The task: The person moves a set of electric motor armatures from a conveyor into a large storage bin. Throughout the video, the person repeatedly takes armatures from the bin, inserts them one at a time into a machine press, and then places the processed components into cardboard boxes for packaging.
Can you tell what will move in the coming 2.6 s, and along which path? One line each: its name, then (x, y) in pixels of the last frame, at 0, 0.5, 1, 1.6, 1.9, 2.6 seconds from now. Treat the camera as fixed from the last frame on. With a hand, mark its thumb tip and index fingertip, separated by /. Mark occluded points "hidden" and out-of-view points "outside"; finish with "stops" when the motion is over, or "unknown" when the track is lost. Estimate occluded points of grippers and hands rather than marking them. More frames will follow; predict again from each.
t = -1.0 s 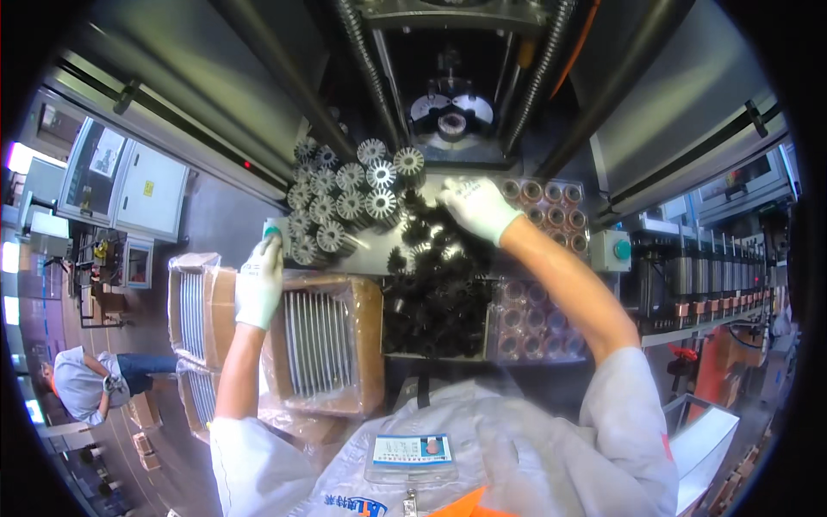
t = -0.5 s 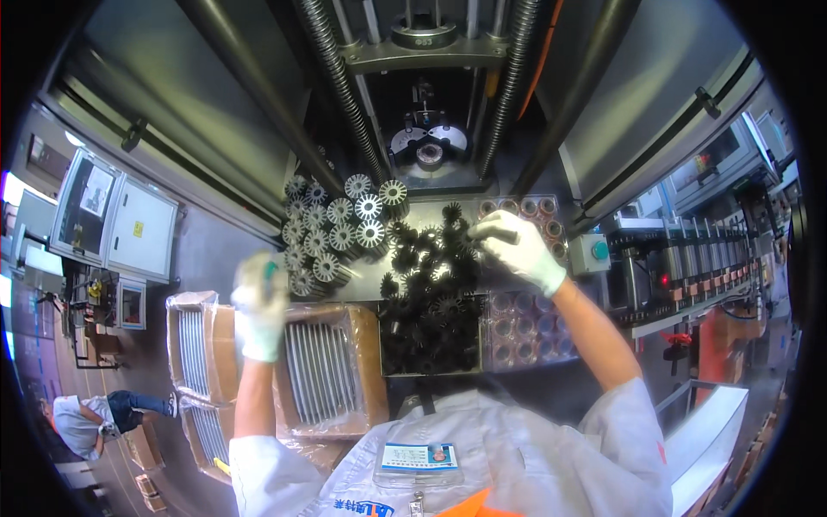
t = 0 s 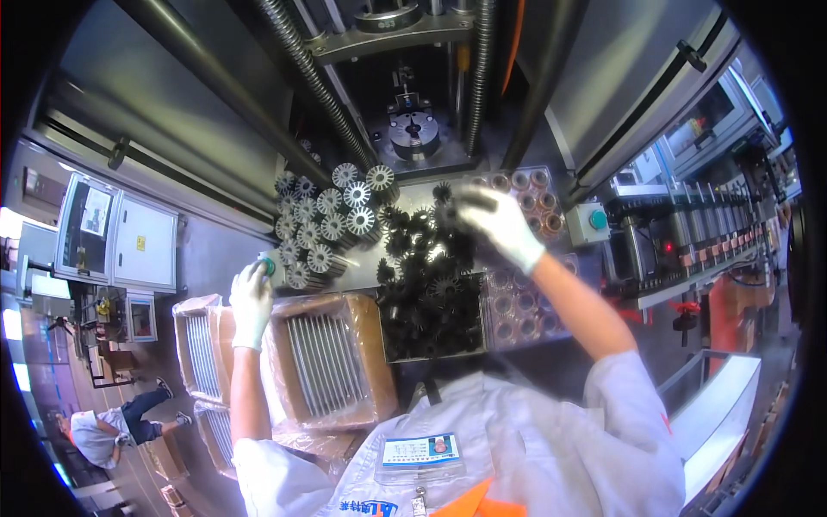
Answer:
slotted steel armature core: (476, 202) (498, 231) (408, 97) (408, 110) stops
slotted steel armature core: (298, 274) (307, 258) (338, 235) (389, 81) (404, 77) (407, 98)
left hand: (266, 281)/(261, 265) (327, 281)/(322, 263) (341, 263)/(323, 248) (397, 101)/(384, 83) (403, 87)/(394, 68) (332, 297)/(322, 288)
right hand: (462, 213)/(452, 196) (481, 242)/(469, 227) (419, 94)/(413, 82) (455, 202)/(450, 188) (457, 236)/(449, 224) (384, 272)/(383, 270)

